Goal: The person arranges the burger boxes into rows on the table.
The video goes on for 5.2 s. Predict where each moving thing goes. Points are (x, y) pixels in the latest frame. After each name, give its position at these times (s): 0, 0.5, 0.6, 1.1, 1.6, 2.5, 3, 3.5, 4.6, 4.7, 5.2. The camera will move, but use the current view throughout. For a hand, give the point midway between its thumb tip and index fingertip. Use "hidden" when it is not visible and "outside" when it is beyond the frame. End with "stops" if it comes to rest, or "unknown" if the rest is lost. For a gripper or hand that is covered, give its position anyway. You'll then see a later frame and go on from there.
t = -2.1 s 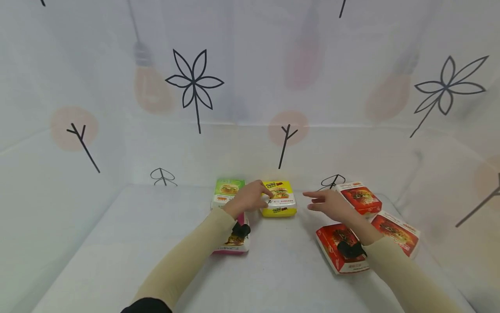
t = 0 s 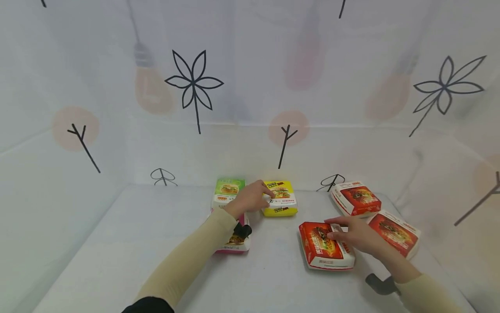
red and white burger box: (326, 245) (310, 244) (308, 244) (298, 242) (291, 240) stops
left hand: (278, 203) (279, 202) (279, 202) (280, 201) (283, 202) (288, 241) (288, 241) (283, 237) (283, 235) (283, 236) (286, 242)
right hand: (334, 231) (318, 230) (316, 230) (305, 228) (300, 225) (299, 225) (300, 227) (303, 229) (306, 235) stops

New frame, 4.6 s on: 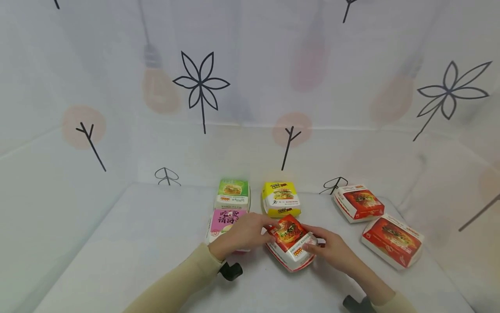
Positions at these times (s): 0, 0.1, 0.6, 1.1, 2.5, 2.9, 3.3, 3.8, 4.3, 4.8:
red and white burger box: (292, 243) (292, 243) (292, 241) (291, 240) (286, 233) stops
left hand: (285, 236) (286, 237) (288, 243) (292, 245) (290, 240) stops
right hand: (309, 237) (308, 237) (307, 240) (307, 245) (300, 241) (299, 240) (313, 235) (355, 203) (389, 187) (382, 198)

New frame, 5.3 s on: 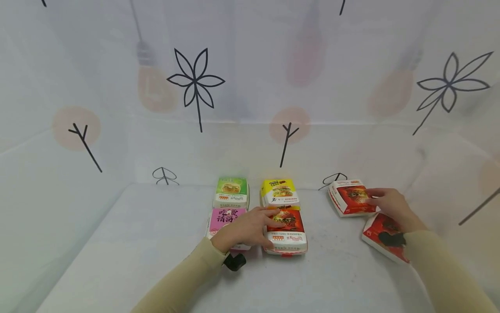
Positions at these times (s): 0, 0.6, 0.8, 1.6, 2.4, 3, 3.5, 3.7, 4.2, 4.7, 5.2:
red and white burger box: (352, 198) (334, 200) (331, 201) (330, 201) (331, 200) (330, 200) (332, 200) (333, 200) (335, 203) stops
left hand: (289, 237) (285, 238) (287, 234) (324, 199) (332, 208) (333, 211) (335, 211) stops
right hand: (376, 198) (356, 198) (354, 199) (352, 199) (353, 199) (352, 195) (350, 197) (350, 196) (350, 198) (349, 200) (353, 202)

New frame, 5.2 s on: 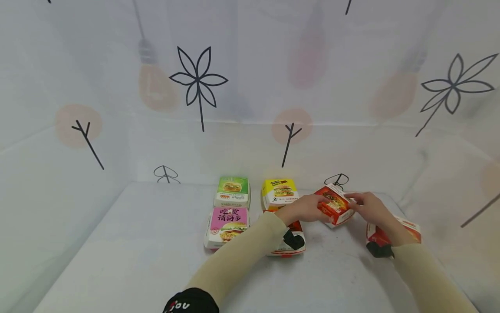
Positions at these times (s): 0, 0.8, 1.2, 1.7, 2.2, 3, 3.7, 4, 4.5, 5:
red and white burger box: (394, 237) (394, 237) (394, 237) (394, 237) (394, 237) (394, 237) (394, 237) (394, 237) (391, 241) (378, 245)
left hand: (339, 212) (340, 213) (338, 211) (335, 210) (333, 210) (334, 208) (333, 207) (331, 207) stops
right hand: (354, 202) (349, 202) (347, 204) (344, 202) (349, 209) (344, 208) (379, 210) (408, 222) (412, 235) (396, 238)

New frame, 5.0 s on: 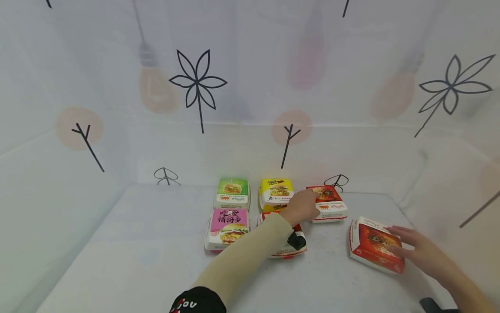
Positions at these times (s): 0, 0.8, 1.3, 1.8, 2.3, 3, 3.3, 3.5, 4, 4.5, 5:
red and white burger box: (377, 245) (349, 243) (342, 241) (339, 240) (335, 245) (337, 244) (340, 247) (340, 247) (343, 247) stops
left hand: (328, 206) (329, 205) (332, 226) (334, 237) (333, 238) (337, 241) (339, 241) (340, 242) (345, 245) (345, 240) (344, 241)
right hand: (396, 238) (366, 235) (357, 232) (356, 232) (360, 239) (357, 241) (357, 242) (355, 242) (356, 241) (363, 237) (364, 238)

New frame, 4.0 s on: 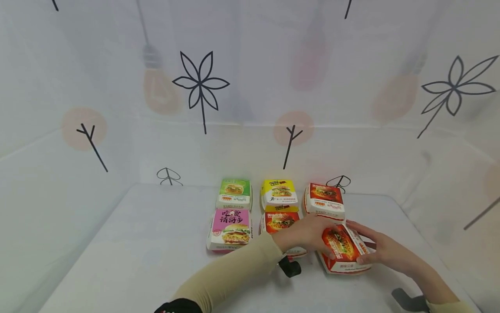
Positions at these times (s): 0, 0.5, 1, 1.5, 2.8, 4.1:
right hand: (358, 242) (365, 238) (366, 239) (370, 240) (362, 241) (366, 238)

